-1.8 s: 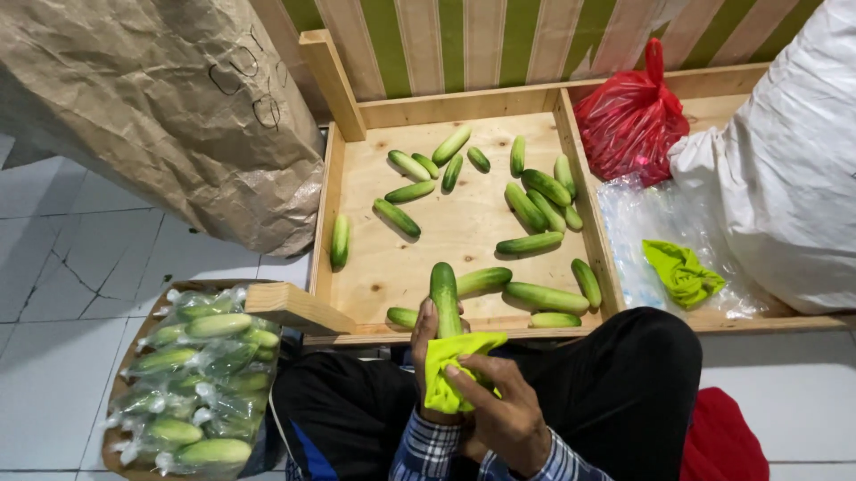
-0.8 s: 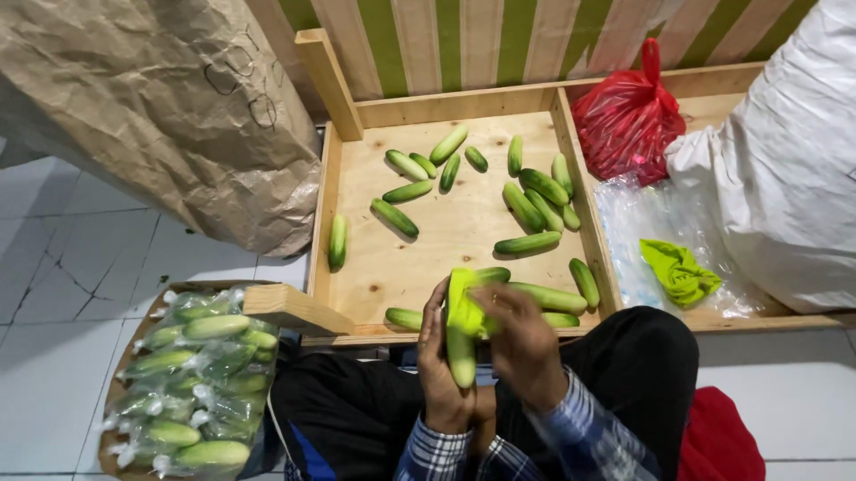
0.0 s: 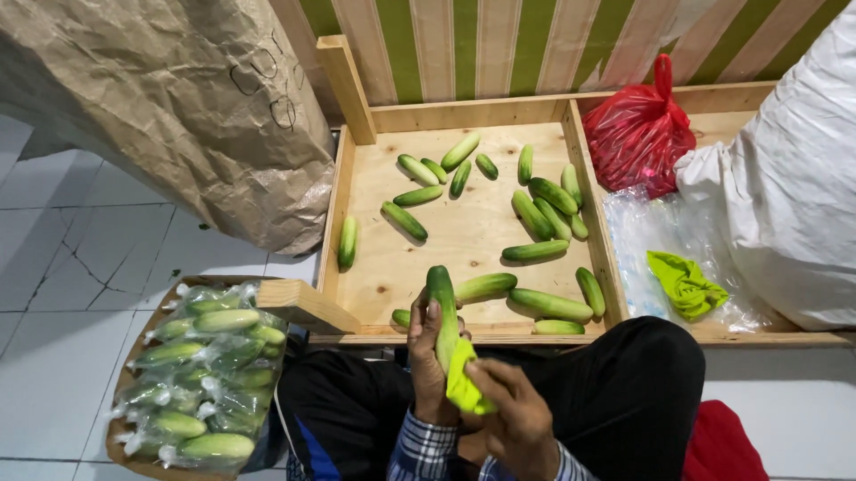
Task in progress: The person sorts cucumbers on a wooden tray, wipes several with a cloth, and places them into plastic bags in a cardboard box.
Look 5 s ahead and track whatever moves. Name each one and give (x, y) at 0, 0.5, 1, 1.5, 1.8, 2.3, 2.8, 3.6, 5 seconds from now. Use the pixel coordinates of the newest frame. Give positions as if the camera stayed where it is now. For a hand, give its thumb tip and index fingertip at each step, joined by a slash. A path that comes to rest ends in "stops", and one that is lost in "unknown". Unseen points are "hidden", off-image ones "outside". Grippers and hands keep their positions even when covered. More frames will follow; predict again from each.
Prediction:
green cucumber: (445, 321) (456, 328) (468, 337) (462, 338) (453, 333) (471, 338) (451, 326) (420, 311) (432, 326)
lime green cloth: (465, 377) (472, 306) (480, 282) (470, 324) (466, 314) (482, 291) (469, 369) (477, 358) (492, 374)
left hand: (433, 306)/(437, 293) (437, 307)/(438, 281) (449, 311)/(466, 301) (444, 307)/(465, 297) (431, 307)/(437, 281) (457, 315)/(461, 289) (440, 304)/(449, 304) (400, 292)/(409, 276) (418, 304)/(424, 290)
right hand: (466, 409)/(473, 369) (509, 341)/(480, 300) (498, 292)/(475, 259) (492, 343)/(479, 317) (499, 341)/(469, 306) (495, 297)/(479, 269) (490, 385)/(476, 359) (501, 372)/(485, 337) (643, 248)/(636, 250)

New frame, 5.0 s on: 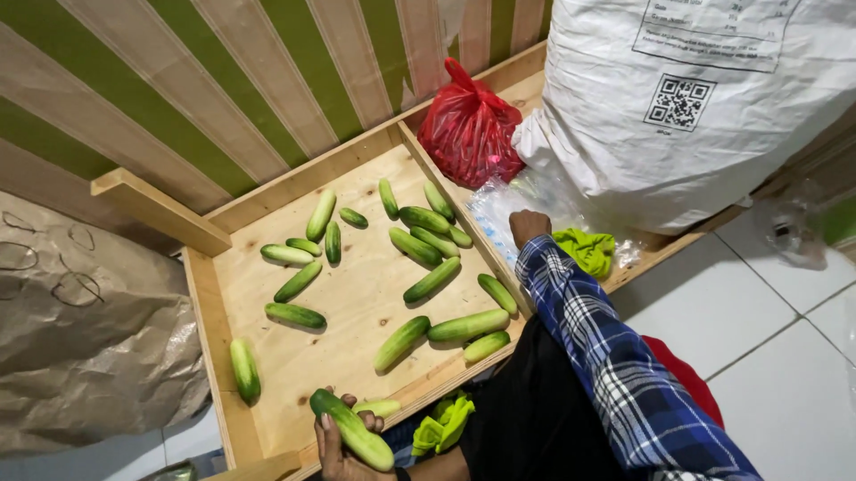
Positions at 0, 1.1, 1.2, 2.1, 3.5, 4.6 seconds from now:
green cucumber: (352, 429) (376, 438) (365, 437) (383, 394) (376, 366) (353, 383)
small clear plastic bag: (500, 216) (394, 288) (375, 314) (323, 369) (349, 397) (360, 413)
left hand: (325, 417)/(329, 393) (346, 422)/(369, 374) (334, 424)/(352, 380) (343, 415)/(325, 388) (336, 392)/(334, 386) (326, 368)/(330, 360)
right hand: (524, 224)/(520, 227) (406, 321)/(392, 312) (383, 354)/(369, 343) (380, 363)/(371, 353) (354, 386)/(340, 358) (343, 394)/(332, 374)

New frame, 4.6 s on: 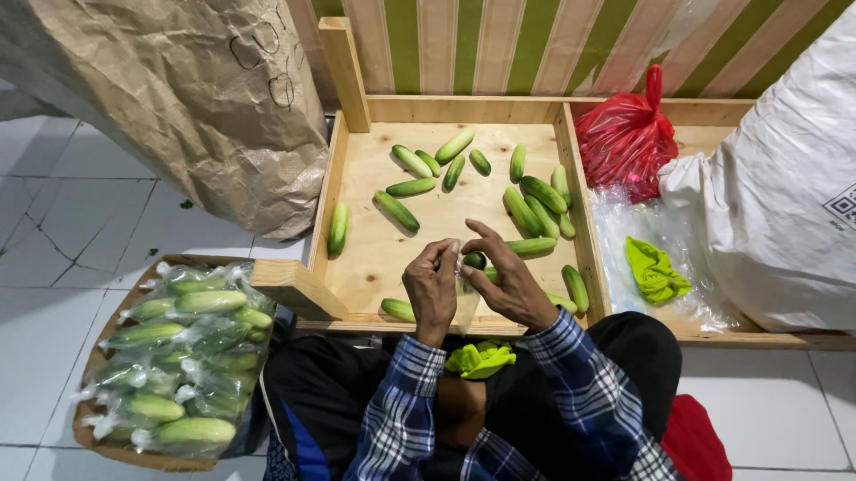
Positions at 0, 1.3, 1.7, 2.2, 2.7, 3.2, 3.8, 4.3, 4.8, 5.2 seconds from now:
green cucumber: (472, 266) (456, 279) (460, 284) (464, 279) (458, 275) (460, 280) (468, 280) (474, 289) (466, 294) (460, 309)
small clear plastic bag: (463, 291) (464, 266) (461, 274) (463, 271) (461, 270) (461, 274) (467, 271) (473, 281) (466, 285) (463, 302)
left hand: (455, 244)/(460, 240) (456, 255)/(450, 253) (451, 258)/(443, 256) (450, 255)/(439, 254) (450, 257)/(445, 256) (457, 256)/(451, 255) (464, 246)/(461, 251) (471, 260)/(457, 231) (466, 261)/(461, 241) (479, 296)/(486, 241)
right hand: (460, 269)/(460, 250) (489, 273)/(498, 227) (471, 259)/(471, 238) (486, 254)/(486, 251) (485, 248)/(480, 242) (479, 255)/(480, 247) (469, 259)/(465, 253) (479, 259)/(484, 248) (470, 273)/(472, 260) (468, 290)/(466, 277)

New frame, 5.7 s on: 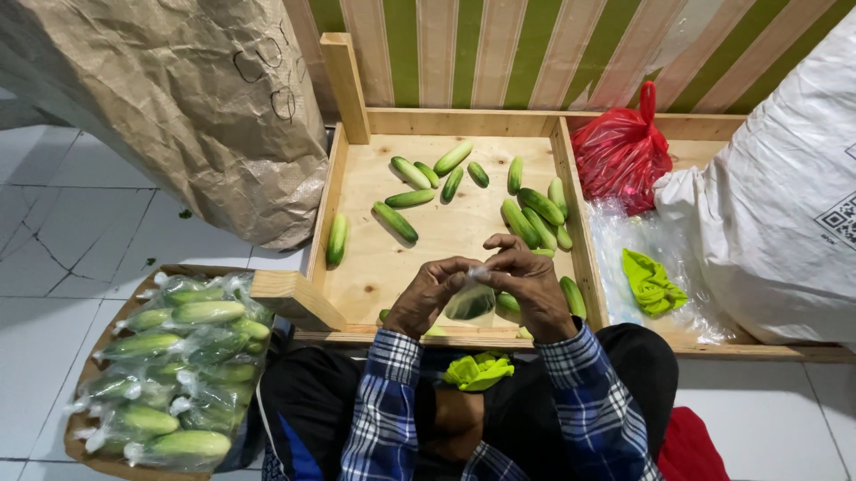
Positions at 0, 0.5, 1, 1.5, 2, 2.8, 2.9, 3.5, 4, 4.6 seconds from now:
green cucumber: (469, 303) (469, 316) (471, 320) (472, 316) (480, 322) (475, 312) (473, 304) (481, 303) (453, 285) (451, 269)
small clear plastic bag: (471, 295) (473, 307) (473, 314) (475, 308) (481, 315) (475, 303) (473, 299) (478, 287) (460, 286) (451, 272)
left hand: (469, 271)/(487, 265) (479, 273)/(477, 282) (479, 275)/(485, 282) (470, 269)/(472, 279) (477, 275)/(473, 285) (485, 267)/(488, 275) (488, 265)/(490, 276) (463, 271)/(490, 281) (459, 280)/(471, 268) (451, 285)/(451, 288)
right hand: (477, 276)/(482, 269) (475, 283)/(480, 265) (483, 270)/(481, 261) (481, 272)/(475, 253) (479, 281)/(473, 263) (480, 276)/(483, 260) (483, 271)/(485, 259) (482, 270)/(486, 262) (482, 298)/(483, 290) (459, 304)/(460, 298)

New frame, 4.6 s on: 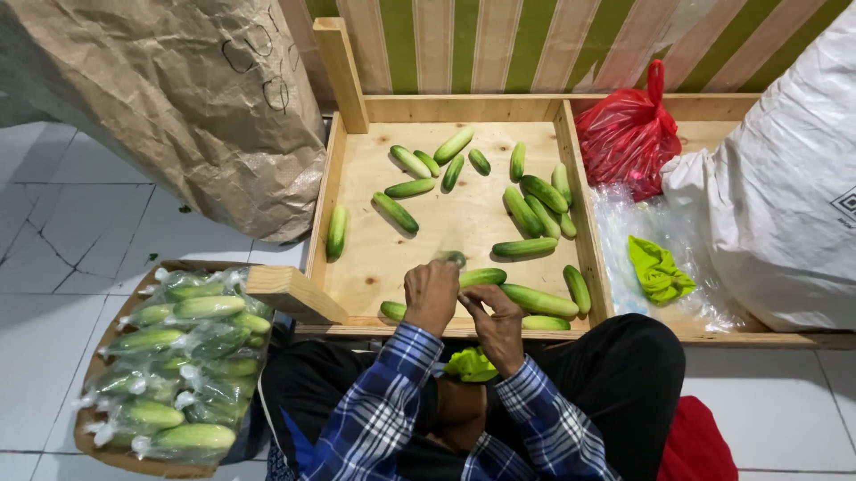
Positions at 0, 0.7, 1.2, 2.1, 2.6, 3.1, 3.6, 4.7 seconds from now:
green cucumber: (451, 261) (461, 284) (455, 284) (457, 287) (455, 285) hidden hidden hidden
small clear plastic bag: (451, 263) (460, 273) (455, 277) (456, 279) (453, 277) (449, 276) (458, 273) (458, 282)
right hand: (459, 296)/(460, 290) (469, 264)/(463, 263) (468, 274)/(460, 268) (454, 269)/(455, 263) (454, 267)/(458, 261) (444, 284)/(450, 260) (458, 274)/(457, 267) (460, 280)/(459, 280)

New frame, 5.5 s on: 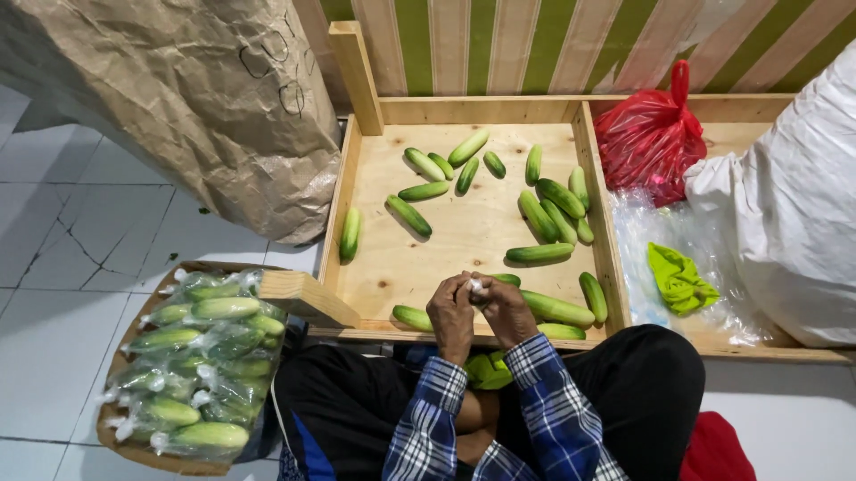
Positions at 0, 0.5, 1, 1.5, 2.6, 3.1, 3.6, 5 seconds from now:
green cucumber: hidden hidden hidden hidden (259, 359) (149, 415) (147, 410) (167, 404)
small clear plastic bag: (475, 286) (478, 279) (469, 281) (466, 282) (262, 354) (144, 418) (141, 410) (165, 402)
left hand: (467, 282)/(471, 281) (475, 285)/(475, 273) (460, 282)/(463, 283) (459, 280)/(461, 282) (184, 362)/(194, 357) (99, 425)/(101, 422) (98, 422)/(106, 417) (142, 401)/(130, 394)
right hand: (478, 291)/(476, 285) (478, 283)/(472, 274) (467, 285)/(471, 261) (471, 281)/(469, 268) (310, 351)/(310, 338) (185, 417)/(196, 405) (187, 425)/(182, 395) (221, 395)/(221, 382)

